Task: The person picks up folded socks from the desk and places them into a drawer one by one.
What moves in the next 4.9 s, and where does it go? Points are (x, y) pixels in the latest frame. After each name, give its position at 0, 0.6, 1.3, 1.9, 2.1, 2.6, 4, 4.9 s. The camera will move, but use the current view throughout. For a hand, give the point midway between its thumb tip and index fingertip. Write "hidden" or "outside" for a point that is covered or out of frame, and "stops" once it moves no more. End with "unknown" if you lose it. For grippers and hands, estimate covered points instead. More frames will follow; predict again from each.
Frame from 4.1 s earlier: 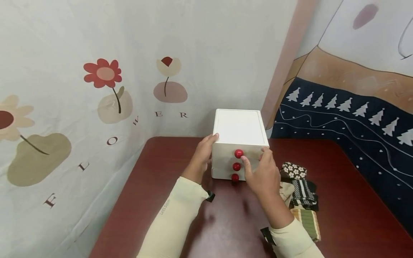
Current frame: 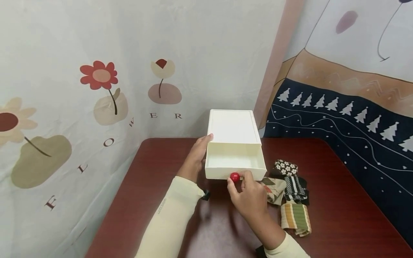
green, orange and cream striped folded socks: (296, 218) (296, 218) (294, 216) (292, 215) (292, 215) (291, 215) (280, 210) (238, 202)
right hand: (229, 179) (235, 183) (273, 194) (286, 211) (286, 212) (285, 211) (271, 207) (231, 198)

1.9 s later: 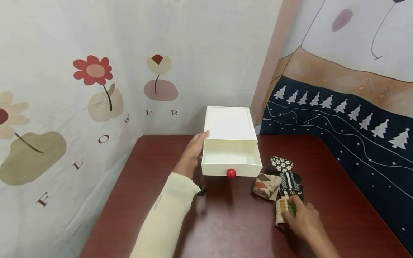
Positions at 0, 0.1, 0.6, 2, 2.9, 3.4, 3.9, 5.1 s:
green, orange and cream striped folded socks: (287, 211) (287, 211) (285, 211) (275, 206) (236, 198) (222, 186) (218, 154) (215, 148)
right hand: (281, 207) (281, 208) (279, 207) (266, 203) (227, 194) (214, 182) (214, 151) (212, 148)

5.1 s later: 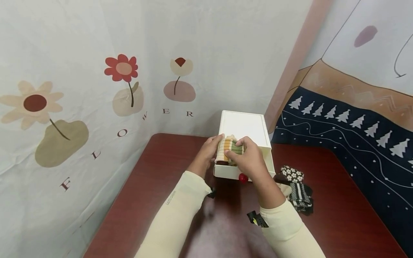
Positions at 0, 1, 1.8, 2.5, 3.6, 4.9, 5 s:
beige argyle folded socks: (284, 189) (284, 189) (284, 189) (284, 189) (284, 189) (279, 195) (278, 195)
right hand: (227, 150) (224, 157) (224, 157) (249, 147) (280, 169) (272, 189) (272, 189)

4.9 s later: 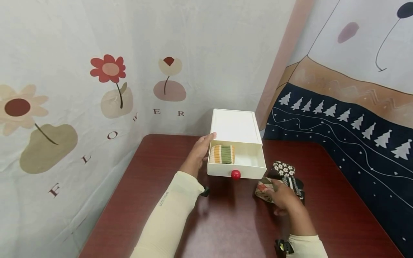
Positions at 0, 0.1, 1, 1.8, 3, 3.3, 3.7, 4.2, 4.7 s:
beige argyle folded socks: (267, 190) (266, 190) (263, 189) (262, 187) (286, 159) (288, 153) (284, 148) (273, 145) (258, 147)
right hand: (265, 185) (265, 185) (260, 186) (258, 183) (282, 160) (284, 152) (281, 149) (270, 146) (254, 147)

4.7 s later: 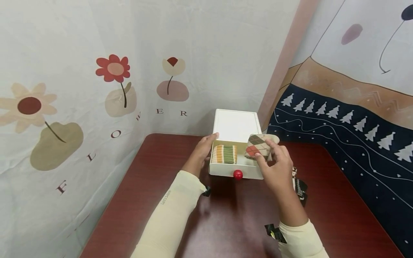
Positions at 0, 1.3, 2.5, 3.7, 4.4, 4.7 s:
beige argyle folded socks: (261, 147) (246, 155) stops
right hand: (257, 147) (242, 155) (242, 159) (233, 176) (232, 174) (232, 170)

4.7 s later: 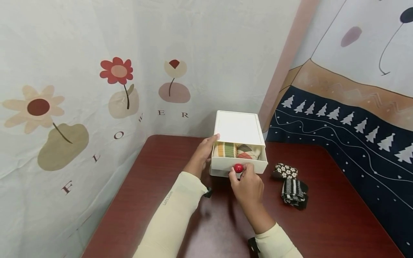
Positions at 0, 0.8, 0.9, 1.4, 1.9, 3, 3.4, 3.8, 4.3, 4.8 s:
white drawer with red knob: (239, 163) (238, 153) stops
white drawer with red knob: hidden (227, 164) (227, 164) (227, 164) (227, 164) (235, 163) (234, 163) (235, 165) (235, 167) (235, 169)
right hand: (232, 170) (232, 158) (231, 157) (231, 154) (231, 153) (229, 164) (228, 167) (228, 170) (228, 175) (230, 179)

